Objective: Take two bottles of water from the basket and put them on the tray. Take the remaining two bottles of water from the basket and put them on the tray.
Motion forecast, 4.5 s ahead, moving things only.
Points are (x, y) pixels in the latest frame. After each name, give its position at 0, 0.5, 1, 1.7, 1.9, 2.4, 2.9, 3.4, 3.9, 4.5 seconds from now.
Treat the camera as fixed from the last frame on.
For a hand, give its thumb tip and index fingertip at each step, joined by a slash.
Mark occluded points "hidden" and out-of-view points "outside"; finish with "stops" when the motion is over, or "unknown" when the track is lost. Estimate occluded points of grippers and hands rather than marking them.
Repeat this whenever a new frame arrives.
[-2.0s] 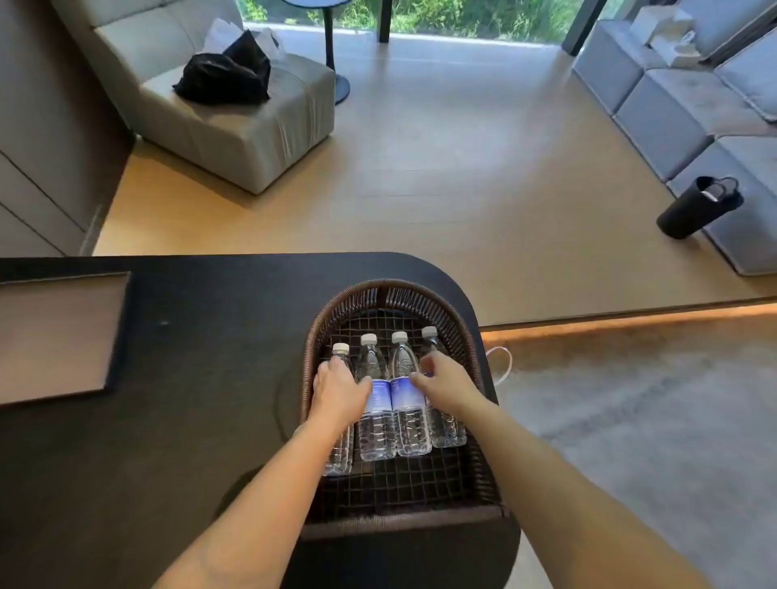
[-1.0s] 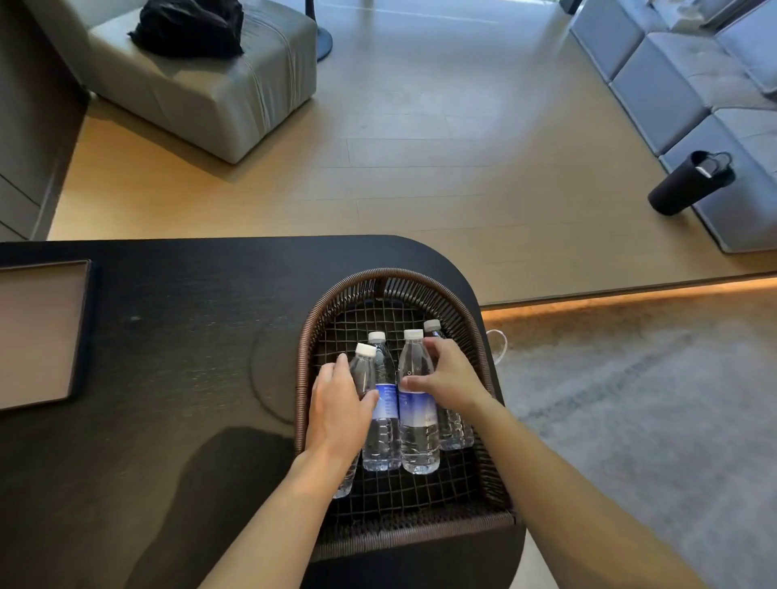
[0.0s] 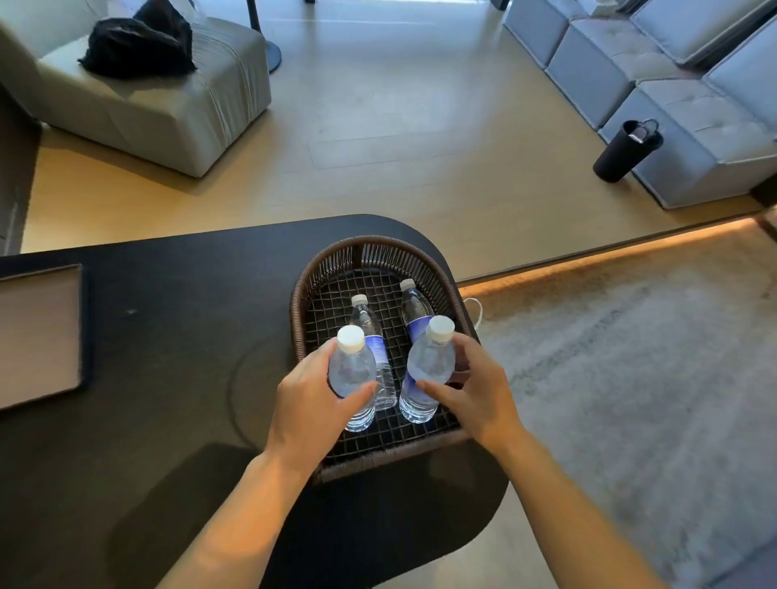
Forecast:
clear water bottle with blue label: (354, 380) (244, 537) outside outside outside outside outside outside stops
clear water bottle with blue label: (427, 370) (368, 527) outside outside outside outside outside outside stops
left hand: (377, 387)/(349, 340) (279, 554)/(233, 470) outside outside outside outside outside outside outside (206, 530)/(201, 516)
right hand: (417, 385)/(436, 335) (350, 543)/(394, 486) outside outside outside outside outside outside outside/(32, 397) (294, 515)/(314, 503)

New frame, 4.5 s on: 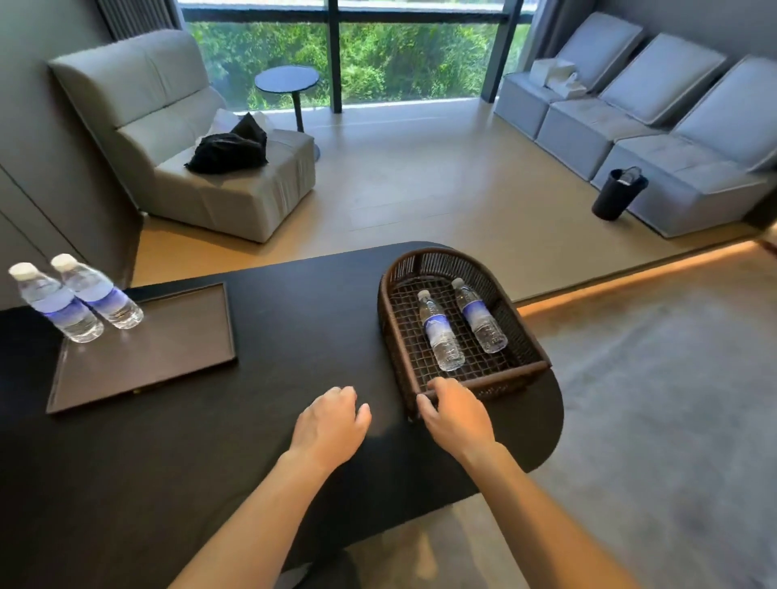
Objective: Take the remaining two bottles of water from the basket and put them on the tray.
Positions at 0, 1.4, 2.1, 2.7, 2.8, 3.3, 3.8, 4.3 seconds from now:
clear water bottle with blue label: (439, 330) (436, 330) (442, 317) (395, 349) (362, 367) (121, 434) outside (11, 332)
clear water bottle with blue label: (478, 316) (459, 323) (480, 314) (459, 342) (435, 354) (246, 374) (107, 347) (98, 329)
left hand: (366, 400)/(355, 403) (442, 308)/(422, 312) (456, 312)/(442, 296) (415, 350)/(389, 313) (383, 366)/(356, 328) (158, 419)/(118, 393) (33, 377)/outside (40, 330)/(5, 312)
right hand: (419, 395)/(427, 396) (442, 305)/(454, 305) (472, 313)/(480, 287) (448, 352)/(465, 310) (422, 366)/(439, 320) (223, 390)/(238, 338) (84, 360)/(94, 317) (72, 338)/(90, 305)

